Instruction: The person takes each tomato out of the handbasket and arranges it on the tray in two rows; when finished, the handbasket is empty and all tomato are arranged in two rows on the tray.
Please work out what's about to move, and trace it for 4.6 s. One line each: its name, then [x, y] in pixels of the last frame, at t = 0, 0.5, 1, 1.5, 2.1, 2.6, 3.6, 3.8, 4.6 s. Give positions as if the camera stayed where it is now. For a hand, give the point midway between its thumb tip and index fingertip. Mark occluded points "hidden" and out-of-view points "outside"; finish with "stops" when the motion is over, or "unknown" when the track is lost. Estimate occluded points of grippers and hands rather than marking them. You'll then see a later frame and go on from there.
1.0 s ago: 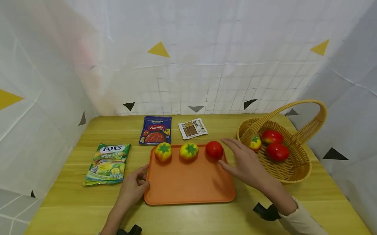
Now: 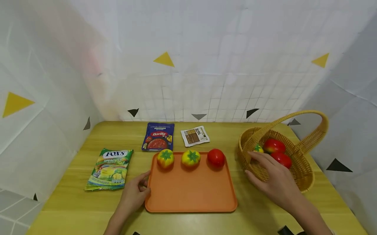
red tomato: [282, 161] [282, 161] [282, 161] [282, 161] [280, 159] [279, 159] [279, 157] [278, 155] [276, 155]
right hand: [251, 163] [263, 161] [269, 158] [278, 156] [284, 158] [280, 160] [280, 158] [282, 158] [278, 157]

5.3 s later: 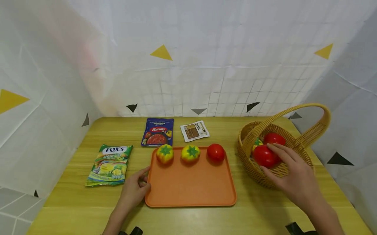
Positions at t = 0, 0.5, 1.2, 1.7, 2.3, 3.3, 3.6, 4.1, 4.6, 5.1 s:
red tomato: [266, 156] [251, 165] [226, 170] [207, 172] [186, 177] [166, 183] stops
right hand: [268, 159] [254, 166] [225, 173] [208, 176] [187, 180] [167, 186] [166, 187] [166, 185] [170, 185] [180, 185]

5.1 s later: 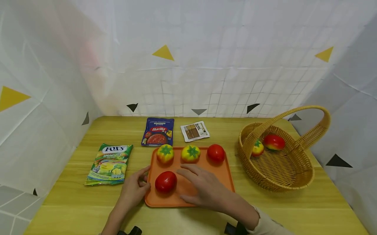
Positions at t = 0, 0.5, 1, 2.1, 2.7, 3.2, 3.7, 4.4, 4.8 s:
yellow tomato with green top: [257, 148] [257, 148] [257, 148] [257, 148] [257, 148] [257, 148] [257, 146] [259, 143] [263, 142]
right hand: [181, 185] [195, 186] [214, 181] [267, 154] [267, 143] [262, 145] [257, 147] [259, 147] [263, 145]

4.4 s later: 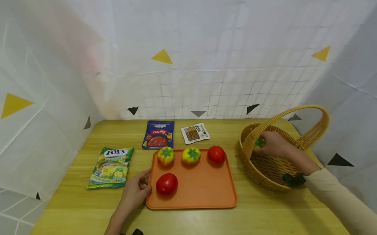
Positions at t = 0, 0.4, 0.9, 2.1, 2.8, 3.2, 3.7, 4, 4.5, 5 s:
yellow tomato with green top: [258, 143] [262, 142] [269, 144] [259, 166] [227, 175] [215, 176] [204, 180] [198, 182] [194, 182] [194, 178]
right hand: [259, 147] [263, 146] [269, 144] [258, 166] [227, 177] [215, 178] [204, 181] [198, 183] [194, 182] [200, 180]

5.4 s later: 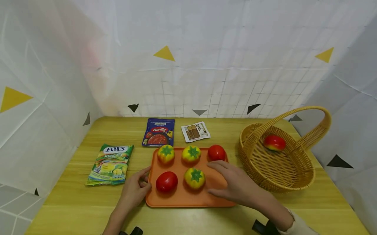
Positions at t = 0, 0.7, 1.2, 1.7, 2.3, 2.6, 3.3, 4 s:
right hand: [211, 178] [242, 168] [258, 160] [269, 148] [276, 137] [278, 134] [274, 138] [274, 142]

